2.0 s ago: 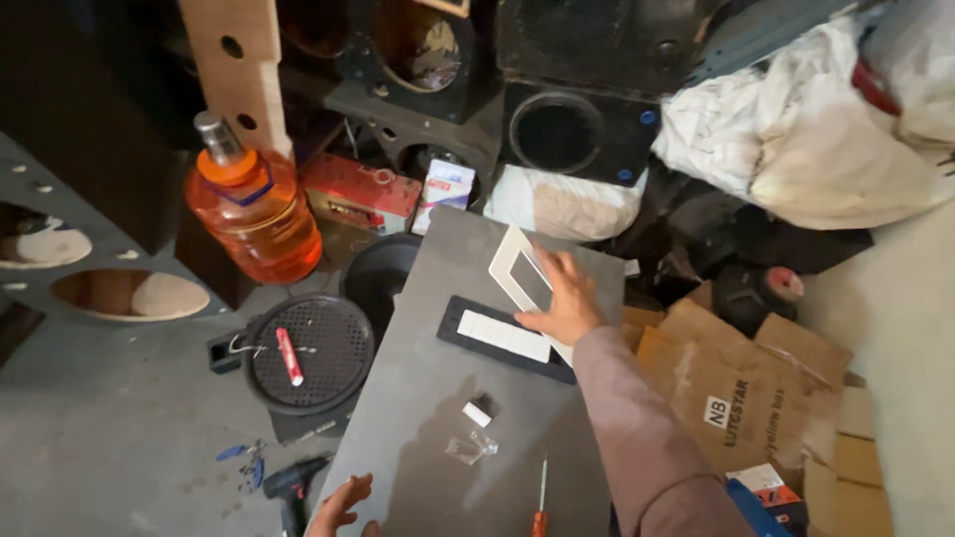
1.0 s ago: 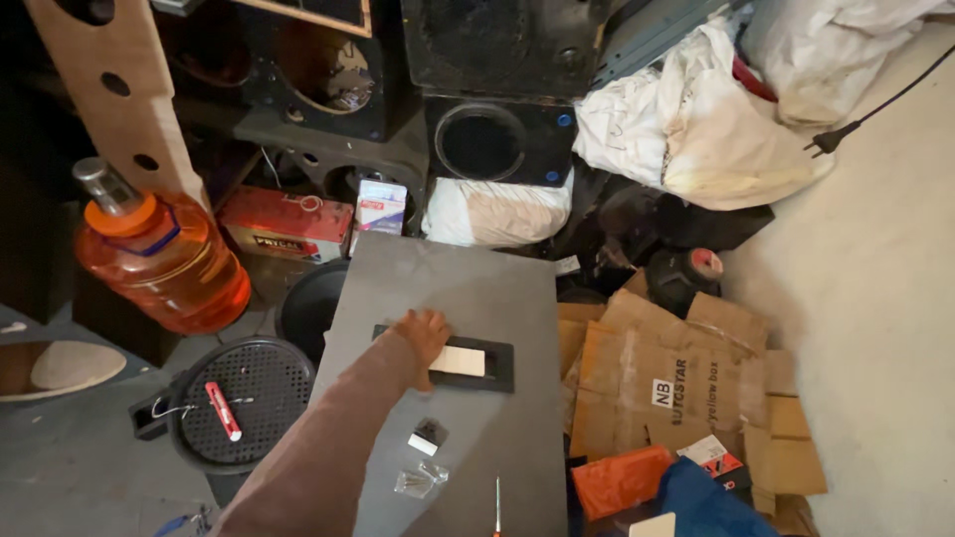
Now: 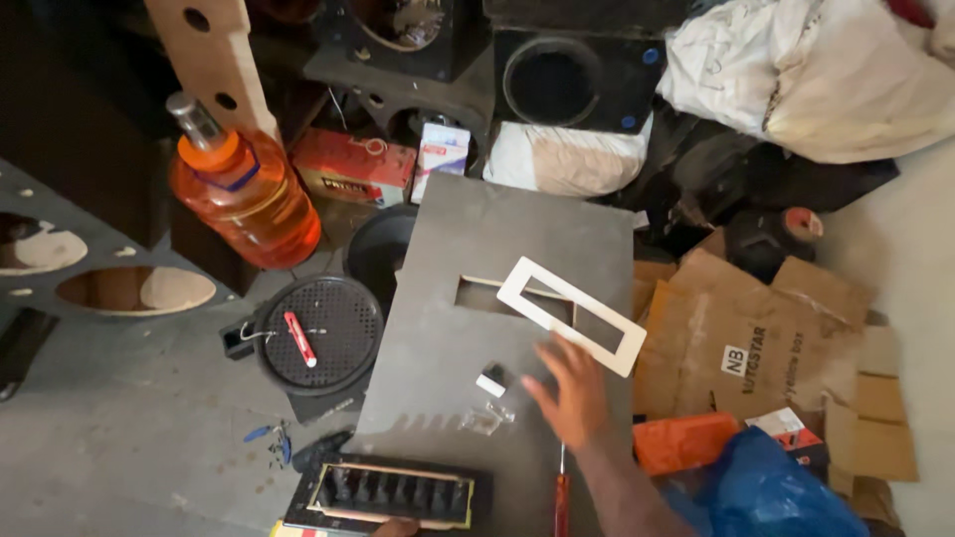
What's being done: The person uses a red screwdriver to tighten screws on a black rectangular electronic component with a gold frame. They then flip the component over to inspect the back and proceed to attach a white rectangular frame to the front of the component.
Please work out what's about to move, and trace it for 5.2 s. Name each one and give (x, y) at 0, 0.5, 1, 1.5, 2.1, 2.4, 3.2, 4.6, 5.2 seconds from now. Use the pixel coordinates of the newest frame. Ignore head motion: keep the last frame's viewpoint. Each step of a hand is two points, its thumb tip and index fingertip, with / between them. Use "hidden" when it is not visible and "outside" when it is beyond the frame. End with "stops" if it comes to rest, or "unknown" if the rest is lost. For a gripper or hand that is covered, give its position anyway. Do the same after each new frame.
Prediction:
black switch panel with gold frame: (391, 494) (454, 497) (468, 496) (441, 498) (441, 498) (441, 498) (460, 478) stops
red screwdriver: (561, 485) (561, 485) (561, 485) (524, 478) (561, 503) (581, 500) (529, 502) (475, 509) (467, 490)
left hand: (424, 499)/(414, 467) (471, 529)/(467, 511) outside (480, 483)/(491, 465) (491, 456)/(503, 446) (518, 471)/(528, 473) (532, 511)/(517, 475) stops
right hand: (526, 383)/(539, 347) (555, 469)/(553, 431) (562, 455)/(592, 429) outside/(561, 514) outside/(654, 516) outside/(700, 501) outside/(616, 520) (561, 521)/(578, 494) (559, 509)/(564, 475)

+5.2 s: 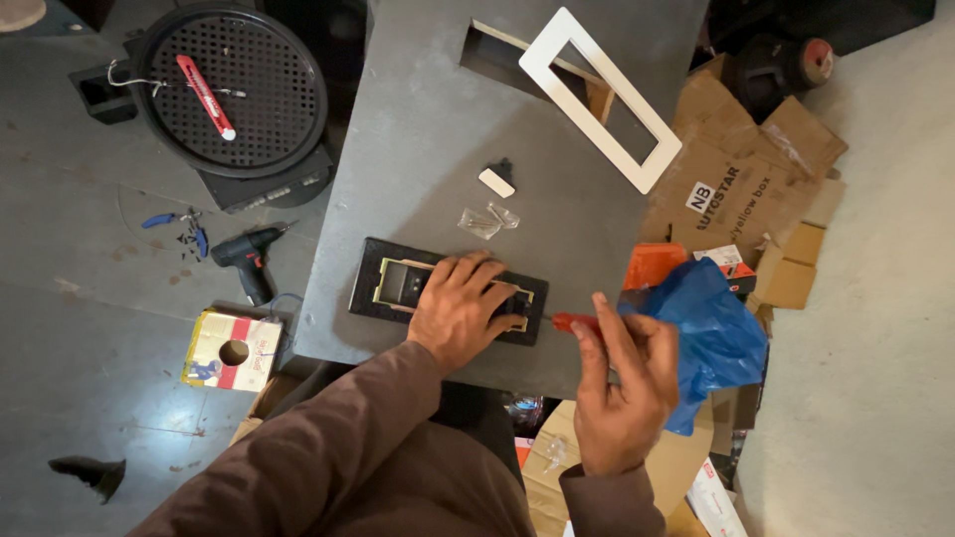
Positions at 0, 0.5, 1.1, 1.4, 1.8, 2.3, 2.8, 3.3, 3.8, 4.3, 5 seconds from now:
right hand: (584, 330)/(599, 296) (587, 317)/(611, 277) (587, 334)/(611, 306) (587, 330)/(613, 305) (582, 332)/(610, 302) (589, 323)/(622, 289) (577, 323)/(603, 279) (584, 324)/(595, 272) (594, 324)/(620, 283) (576, 325)/(604, 289) (566, 322)/(608, 305)

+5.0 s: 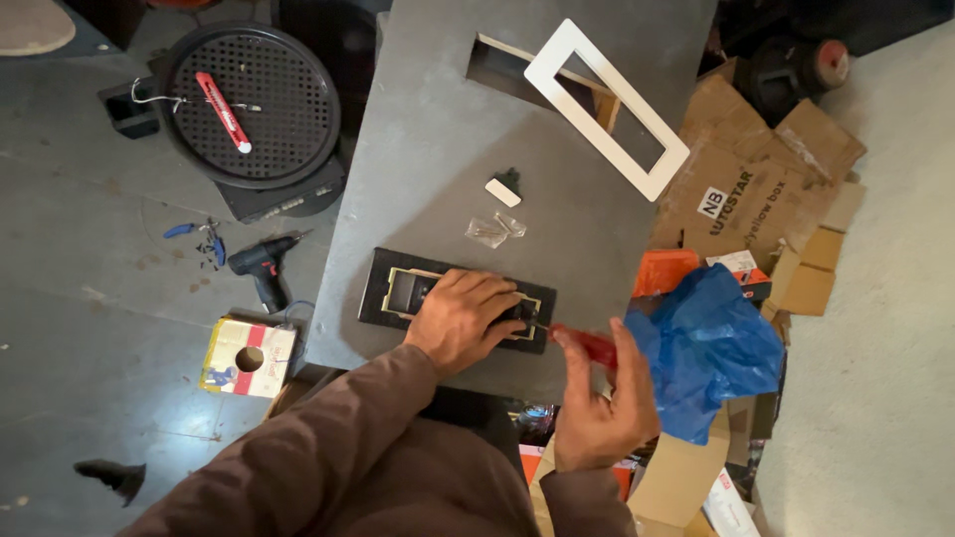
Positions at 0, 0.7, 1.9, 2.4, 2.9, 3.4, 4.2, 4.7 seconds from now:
black switch panel with gold frame: (457, 300) (456, 302) (464, 313) (464, 320) (458, 328) (450, 327) (454, 338) (456, 335)
red screwdriver: (576, 340) (546, 318) (577, 353) (570, 362) (574, 361) (544, 341) (552, 354) (571, 360)
left hand: (518, 328)/(517, 296) (513, 325)/(519, 301) (520, 329)/(523, 317) (528, 337)/(532, 322) (525, 339)/(528, 324) (521, 329)/(522, 304) (521, 333)/(530, 314) (530, 337)/(537, 315)
right hand: (570, 336)/(612, 320) (541, 322)/(561, 278) (564, 353)/(585, 330) (566, 374)/(584, 338) (575, 368)/(594, 314) (551, 352)/(547, 315) (556, 360)/(549, 309) (557, 363)/(544, 310)

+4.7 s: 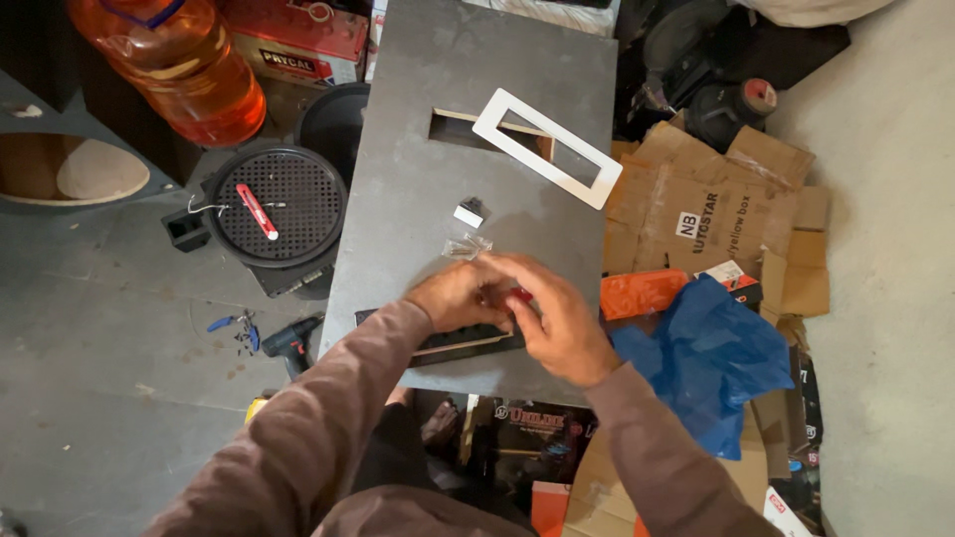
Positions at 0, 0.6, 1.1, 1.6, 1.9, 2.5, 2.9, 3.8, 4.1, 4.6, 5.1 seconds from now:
red screwdriver: (516, 297) (514, 288) (509, 292) (497, 301) (505, 291) (501, 294) (497, 291) (463, 295) (467, 302) (484, 291) (465, 297)
left hand: (507, 324)/(510, 305) (503, 324)/(501, 306) (503, 326)/(487, 309) (454, 350)/(455, 294) (437, 344)/(436, 313) (437, 335)/(439, 300) (462, 330)/(456, 299) (448, 328)/(455, 291) (458, 321)/(473, 298) (476, 320)/(475, 310) (476, 324)/(486, 313)
right hand: (508, 305)/(485, 257) (503, 302)/(499, 265) (506, 305)/(491, 265) (504, 304)/(491, 273) (500, 299)/(499, 269) (515, 303)/(501, 275) (505, 297)/(507, 265) (472, 301)/(453, 271) (487, 308)/(459, 278) (473, 300)/(473, 265) (465, 306)/(445, 270)

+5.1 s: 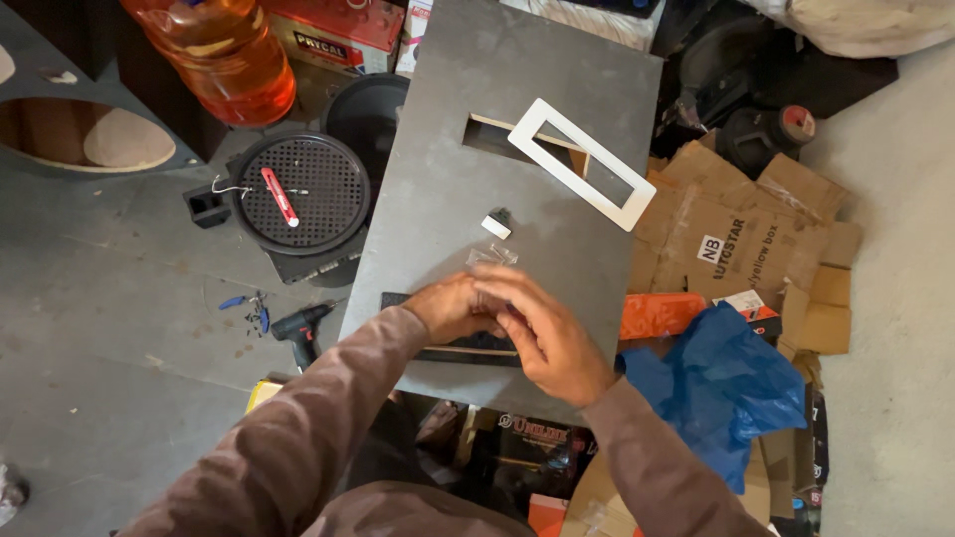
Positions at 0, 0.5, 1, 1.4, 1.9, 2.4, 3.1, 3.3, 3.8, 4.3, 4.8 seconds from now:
left hand: (504, 333)/(515, 323) (510, 335)/(509, 313) (517, 331)/(504, 308) (510, 329)/(506, 310) (516, 333)/(521, 316) (511, 334)/(516, 315) (508, 337)/(507, 314) (505, 336)/(508, 320) (500, 336)/(500, 309) (450, 344)/(461, 303) (452, 342)/(464, 301)
right hand: (502, 319)/(487, 281) (517, 315)/(509, 275) (517, 313)/(524, 284) (505, 323)/(510, 292) (516, 324)/(517, 288) (512, 325)/(517, 284) (516, 312)/(511, 268) (516, 317)/(504, 272) (514, 312)/(508, 270) (514, 320)/(495, 304) (511, 305)/(503, 268)

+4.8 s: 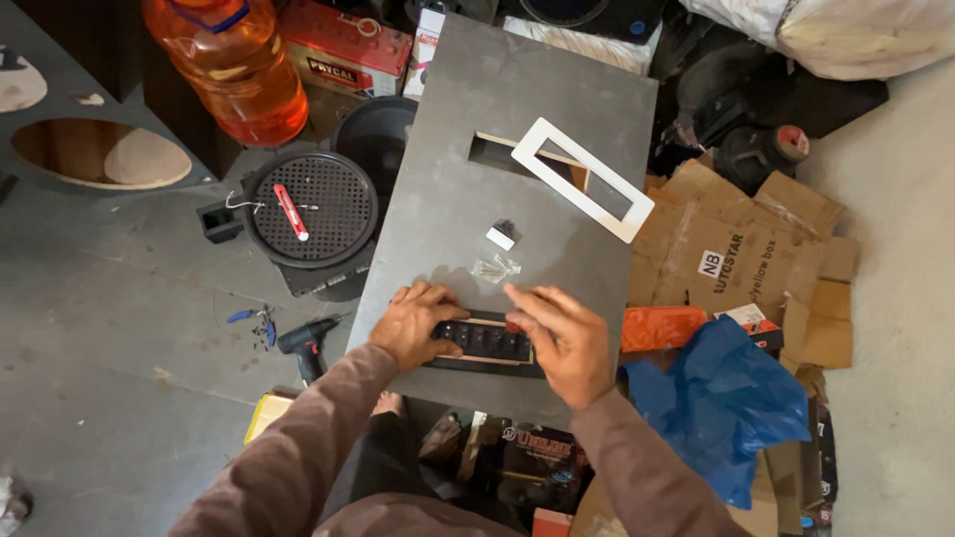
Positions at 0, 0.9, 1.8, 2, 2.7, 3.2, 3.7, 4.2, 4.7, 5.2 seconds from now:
red screwdriver: (516, 322) (521, 305) (490, 318) (490, 313) (478, 318) (485, 320) (485, 319) (488, 317) (501, 319) (502, 308)
left hand: (455, 357)/(466, 317) (457, 352)/(465, 320) (460, 353)/(469, 322) (460, 351)/(469, 320) (480, 332)/(489, 321) (486, 341)/(488, 319) (485, 339)/(485, 317) (486, 336)/(480, 322) (485, 338)/(483, 326) (490, 338)/(473, 324)
right hand: (513, 319)/(505, 283) (518, 315)/(510, 276) (484, 326)/(477, 291) (488, 322)/(471, 290) (471, 326)/(457, 291) (488, 313)/(481, 282) (482, 322)/(480, 292) (483, 329)/(479, 298) (486, 329)/(480, 288) (490, 318)/(482, 267)

